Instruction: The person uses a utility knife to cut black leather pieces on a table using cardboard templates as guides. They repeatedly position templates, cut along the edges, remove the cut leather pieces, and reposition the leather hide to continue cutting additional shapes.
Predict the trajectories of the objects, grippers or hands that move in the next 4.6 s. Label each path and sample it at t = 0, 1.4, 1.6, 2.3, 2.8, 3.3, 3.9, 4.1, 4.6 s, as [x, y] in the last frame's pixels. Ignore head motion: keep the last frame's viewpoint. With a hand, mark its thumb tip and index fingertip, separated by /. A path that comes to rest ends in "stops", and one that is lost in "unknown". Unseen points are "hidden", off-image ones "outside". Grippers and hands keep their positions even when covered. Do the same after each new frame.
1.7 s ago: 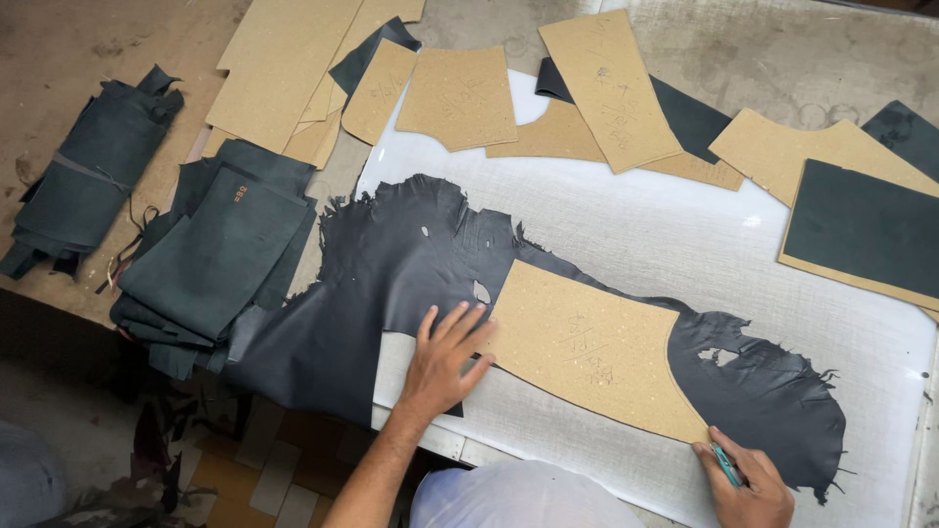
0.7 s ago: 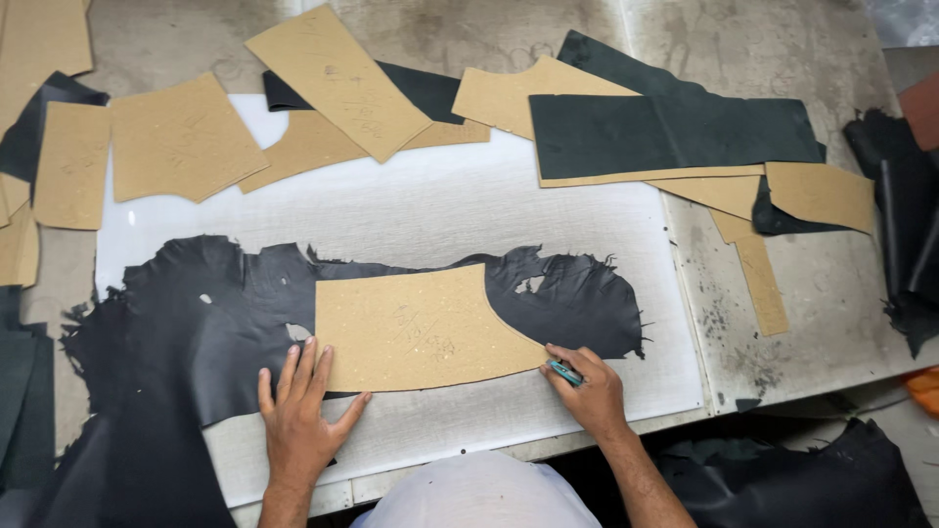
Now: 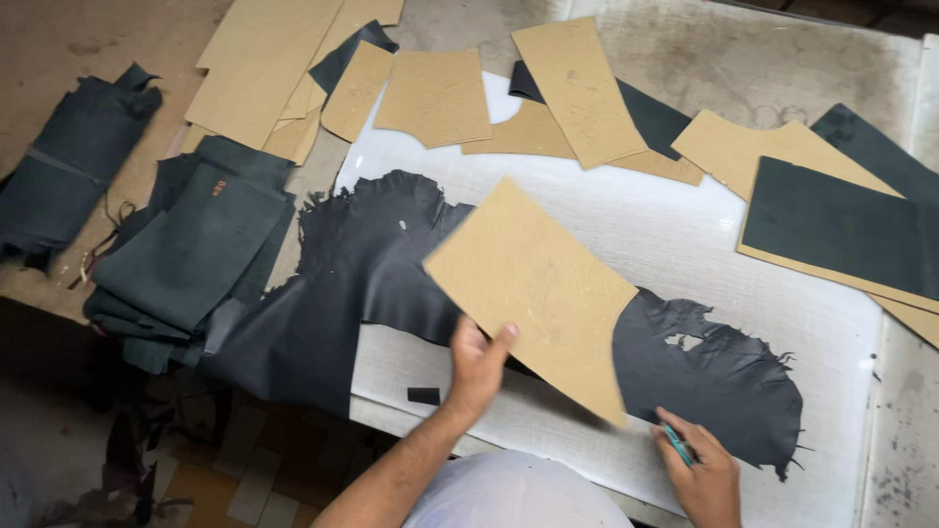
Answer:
curved cardboard template: [537, 293] [579, 340] [579, 336] [564, 342] [558, 334] [562, 334] [570, 330] [565, 333] [556, 331]
teal utility knife: [678, 444] [670, 403] [687, 412] [671, 376] [669, 398] [678, 397] [679, 391] stops
left hand: [504, 326]/[499, 313] [477, 287]/[464, 239] [476, 277]/[470, 236] [460, 371]/[461, 331] [456, 351]/[462, 324] [462, 355]/[468, 335] [464, 354]/[472, 335] [460, 357]/[470, 338] [457, 360]/[467, 343]
right hand: [659, 430]/[667, 410] [638, 391]/[665, 371] [663, 390]/[672, 365] [654, 374]/[665, 353] [642, 390]/[653, 369] [644, 387]/[657, 365] stops

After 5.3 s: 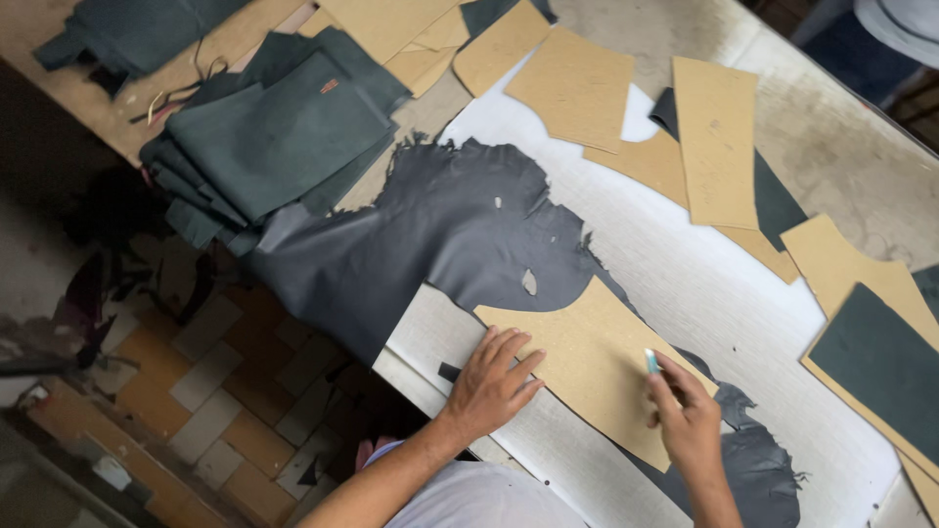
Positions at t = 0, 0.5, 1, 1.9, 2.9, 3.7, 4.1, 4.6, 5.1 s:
curved cardboard template: [602, 359] [615, 380] [617, 377] [614, 372] [621, 379] [604, 374] [592, 362] [583, 354] [529, 403]
teal utility knife: [654, 368] [539, 253] [568, 266] [615, 287] hidden hidden [698, 462] [681, 436] outside
left hand: [541, 386]/[541, 356] [556, 390]/[547, 358] [553, 394]/[542, 363] [544, 374]/[568, 314] [547, 319]/[611, 317] [530, 307]/[614, 317] [600, 408]/[645, 353] [627, 444]/[688, 378] [559, 459]/[620, 407]
right hand: [650, 380]/[652, 356] [500, 314]/[483, 301] [547, 336]/[524, 313] [611, 294]/[609, 283] [499, 360]/[499, 340] [662, 486]/[649, 463] [684, 471]/[704, 444] [664, 451]/[679, 433] outside/[664, 519]

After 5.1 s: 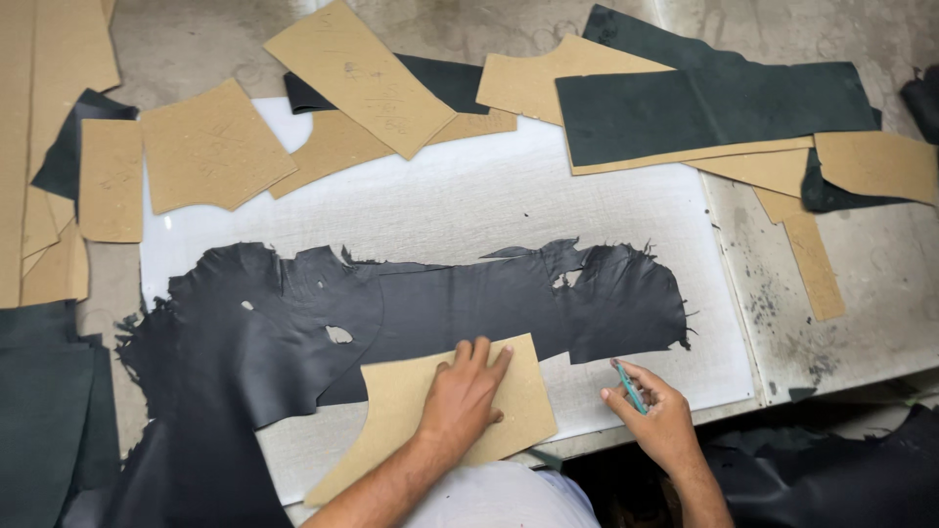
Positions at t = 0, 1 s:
curved cardboard template: [440, 406] [472, 449]
teal utility knife: [631, 389] [551, 310]
curved black leather panel: [462, 309] [443, 320]
left hand: [500, 416]/[500, 336] [482, 451]/[472, 436]
right hand: [604, 393]/[609, 365] [532, 324]/[548, 296]

